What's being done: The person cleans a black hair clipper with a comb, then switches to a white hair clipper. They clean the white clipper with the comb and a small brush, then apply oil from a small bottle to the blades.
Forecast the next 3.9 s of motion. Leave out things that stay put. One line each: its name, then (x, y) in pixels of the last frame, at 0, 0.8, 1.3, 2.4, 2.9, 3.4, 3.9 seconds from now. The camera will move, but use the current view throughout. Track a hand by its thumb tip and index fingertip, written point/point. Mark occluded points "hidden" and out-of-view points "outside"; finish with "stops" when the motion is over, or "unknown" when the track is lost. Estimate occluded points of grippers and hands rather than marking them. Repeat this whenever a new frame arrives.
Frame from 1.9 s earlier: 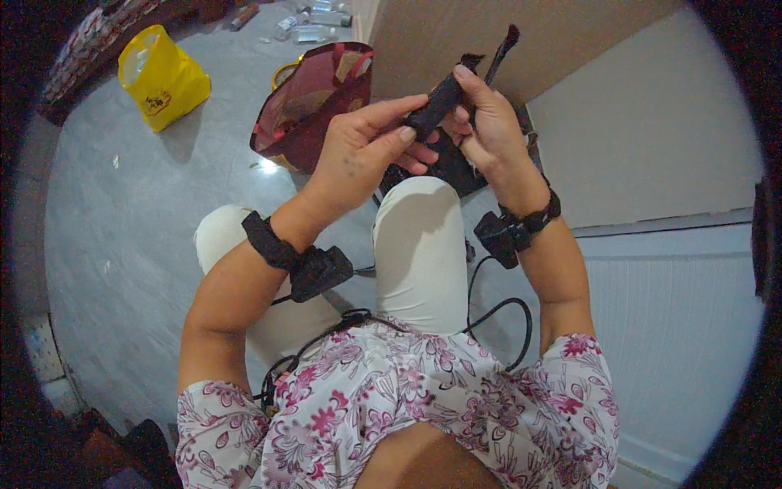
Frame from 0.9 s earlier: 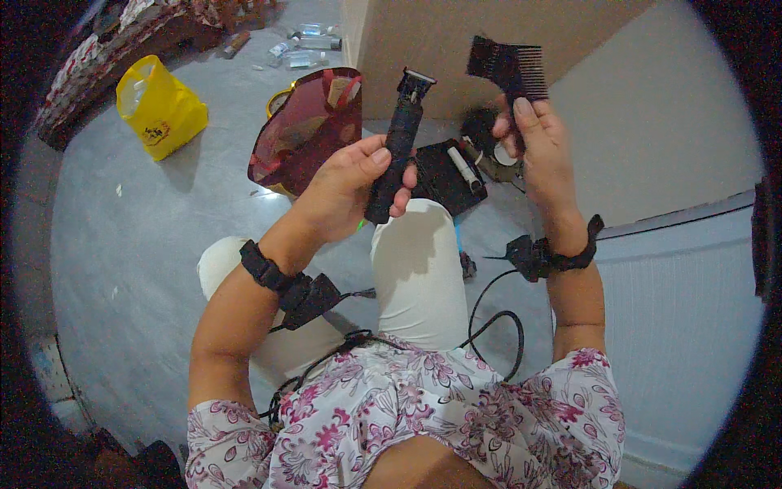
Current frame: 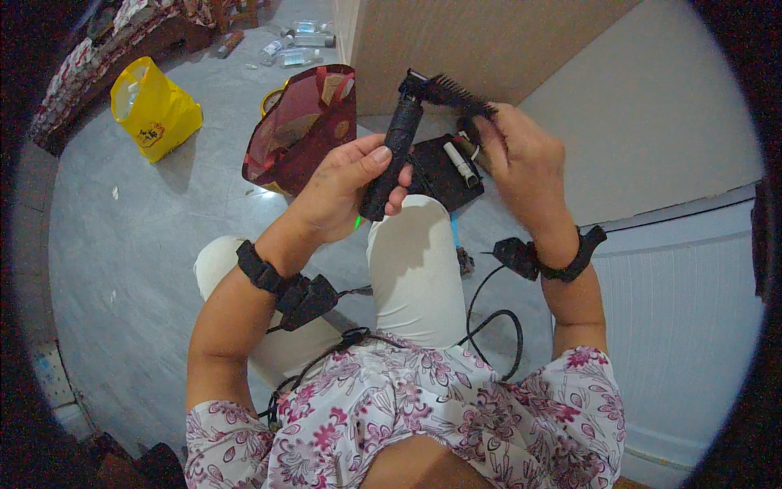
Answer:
black comb with brush: (464, 99) (468, 110) (484, 110) (474, 117) stops
left hand: (388, 147)/(404, 153) (393, 159)/(404, 155) (391, 160)/(403, 148) (377, 165)/(401, 120) (385, 175)/(403, 119) (383, 165)/(405, 129) (382, 166)/(403, 131)
right hand: (485, 128)/(490, 111) (489, 138)/(490, 120) (490, 140)/(493, 125) (483, 141)/(486, 140) (483, 141)/(484, 141) (482, 142)/(484, 144) (482, 143)/(486, 148)

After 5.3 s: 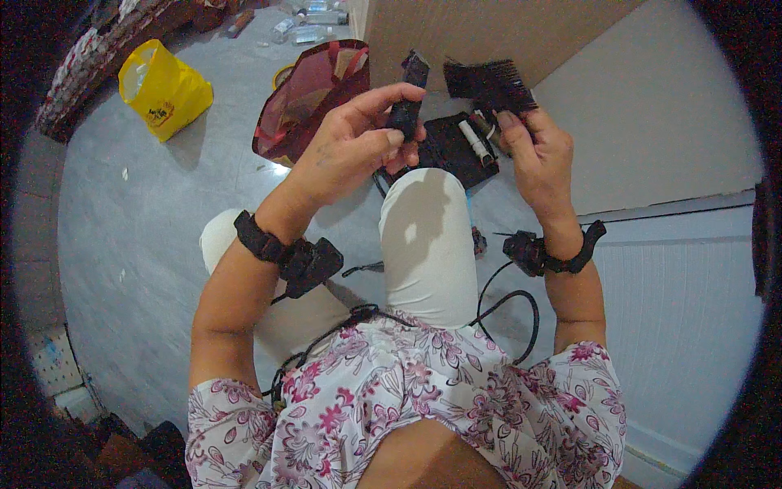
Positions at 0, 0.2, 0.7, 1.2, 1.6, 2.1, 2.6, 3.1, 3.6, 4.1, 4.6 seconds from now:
black hair clipper: (407, 104) (418, 103) (415, 107) (401, 119) (400, 122) (401, 125) (402, 119) (391, 112) (389, 110) (390, 119) (395, 128)
black comb with brush: (497, 89) (503, 92) (516, 92) (498, 95) (509, 78) (466, 102) (512, 77) (507, 89) (507, 90) (519, 84) (501, 100)
left hand: (402, 136)/(418, 96) (399, 139)/(419, 110) (406, 152)/(425, 114) (413, 132)/(411, 123) (412, 134)/(407, 129) (412, 139)/(408, 128) (406, 126)/(408, 115) (389, 136)/(386, 102) (376, 132)/(383, 97) (394, 141)/(395, 105) (390, 145)/(396, 114)
right hand: (505, 116)/(508, 125) (510, 116)/(513, 127) (522, 114)/(523, 128) (502, 123)/(504, 121) (515, 116)/(518, 97) (492, 116)/(494, 103) (519, 104)/(520, 103) (517, 112)/(522, 126) (520, 118)/(530, 131) (526, 107)/(533, 120) (516, 119)/(530, 132)

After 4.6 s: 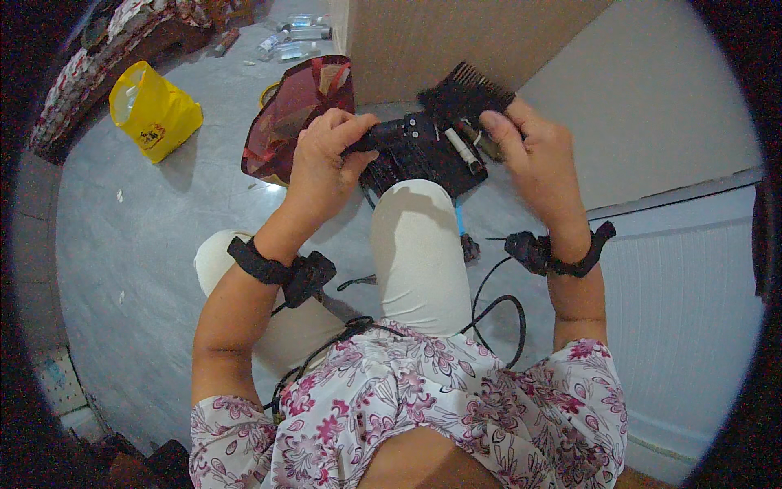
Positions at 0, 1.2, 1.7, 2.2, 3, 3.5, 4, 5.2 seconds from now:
black hair clipper: (373, 137) (384, 145) (386, 147) (386, 148) (385, 148) (395, 162) (395, 168) (385, 165)
black comb with brush: (474, 99) (458, 72) (463, 65) (462, 70) (455, 75) (459, 75) (461, 75) (488, 81)
left hand: (368, 155)/(373, 123) (388, 174)/(396, 135) (390, 170)/(397, 134) (387, 173)/(397, 136) (387, 174)/(395, 137) (402, 196)/(416, 162) (400, 202)/(419, 166) (384, 162)/(409, 150)
right hand: (490, 117)/(507, 129) (463, 108)/(452, 123) (447, 122)/(443, 116) (456, 124)/(447, 118) (450, 127)/(444, 123) (451, 117)/(445, 114) (455, 111)/(447, 120) (489, 109)/(481, 122)

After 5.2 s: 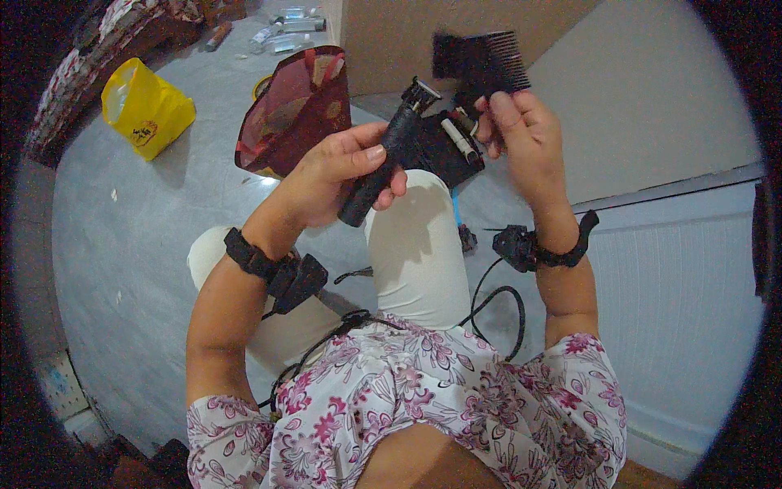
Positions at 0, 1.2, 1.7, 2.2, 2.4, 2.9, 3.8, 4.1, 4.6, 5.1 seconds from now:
black hair clipper: (387, 153) (387, 85) (463, 100) (499, 148) (481, 163) (441, 172) (442, 159) (458, 151) stops
black comb with brush: (489, 71) (403, 95) (457, 89) (477, 151) (455, 172) (427, 184) (427, 180) (452, 164) (484, 141) (484, 152)
white hair clipper: (458, 139) (458, 139) (458, 139) (458, 139) (458, 139) (458, 139) (458, 139) (458, 139) (458, 139) (481, 147)
left hand: (388, 150)/(411, 138) (374, 85)/(397, 75) (343, 85)/(351, 71) (296, 93)/(314, 85) (299, 91)/(319, 84) (301, 91)/(320, 86) (313, 90)/(328, 90) (315, 103)/(329, 104) (314, 122)/(325, 131) (326, 130)/(335, 135)
right hand: (490, 98)/(481, 111) (395, 132)/(407, 117) (448, 103)/(456, 111) (464, 162)/(476, 168) (442, 184)/(455, 191) (412, 193)/(412, 200) (409, 196)/(412, 204) (449, 177)/(459, 183) (485, 159)/(490, 157) (469, 169)/(479, 170)

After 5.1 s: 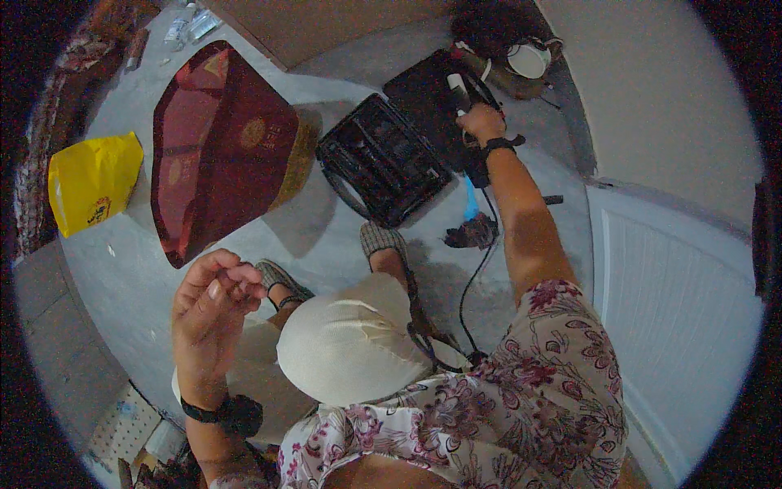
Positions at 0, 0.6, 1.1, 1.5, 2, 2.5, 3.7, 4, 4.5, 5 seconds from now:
black comb with brush: (472, 95) (327, 175) (313, 177) (284, 178) (294, 195) (291, 205) (281, 203) (325, 252) (340, 229) (312, 236)
white hair clipper: (462, 100) (196, 306) (201, 323) (187, 349) (193, 345) (198, 359) (231, 384) (244, 392) stops
left hand: (213, 284)/(232, 257) (198, 227)/(255, 213) (231, 264)/(257, 213) (249, 281)/(252, 216) (257, 282)/(261, 209) (262, 299)/(262, 225) (296, 300)/(294, 257) (303, 308)/(305, 268) (300, 315)/(305, 273) (297, 315)/(303, 273)
right hand: (457, 121)/(471, 118) (365, 188)/(333, 154) (339, 173)/(293, 138) (335, 214)/(339, 190) (336, 243)/(337, 195) (329, 251)/(343, 225) (358, 234)/(333, 214) (383, 245)/(335, 252) (392, 207)/(350, 216) (357, 213)/(312, 230)

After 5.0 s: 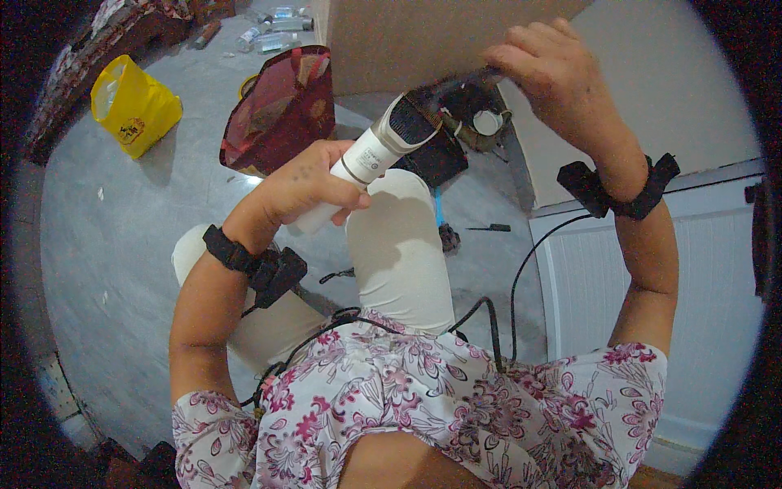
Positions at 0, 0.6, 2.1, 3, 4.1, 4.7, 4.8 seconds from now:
black comb with brush: (470, 78) (470, 56) (473, 60) (470, 80) (489, 40) (477, 41) (474, 43)
white hair clipper: (363, 160) (363, 160) (355, 157) (350, 154) (353, 149) (354, 138) (347, 136)
left hand: (372, 204)/(381, 177) (369, 203)/(379, 178) (361, 198)/(371, 168) (357, 200)/(368, 165) (361, 183)/(374, 158) (374, 169)/(372, 131) (374, 166)/(369, 128)
right hand: (508, 65)/(494, 55) (510, 53)/(501, 40) (519, 64)/(504, 50) (511, 71)/(495, 61) (520, 53)/(518, 39) (509, 54)/(507, 45) (502, 56)/(500, 48)

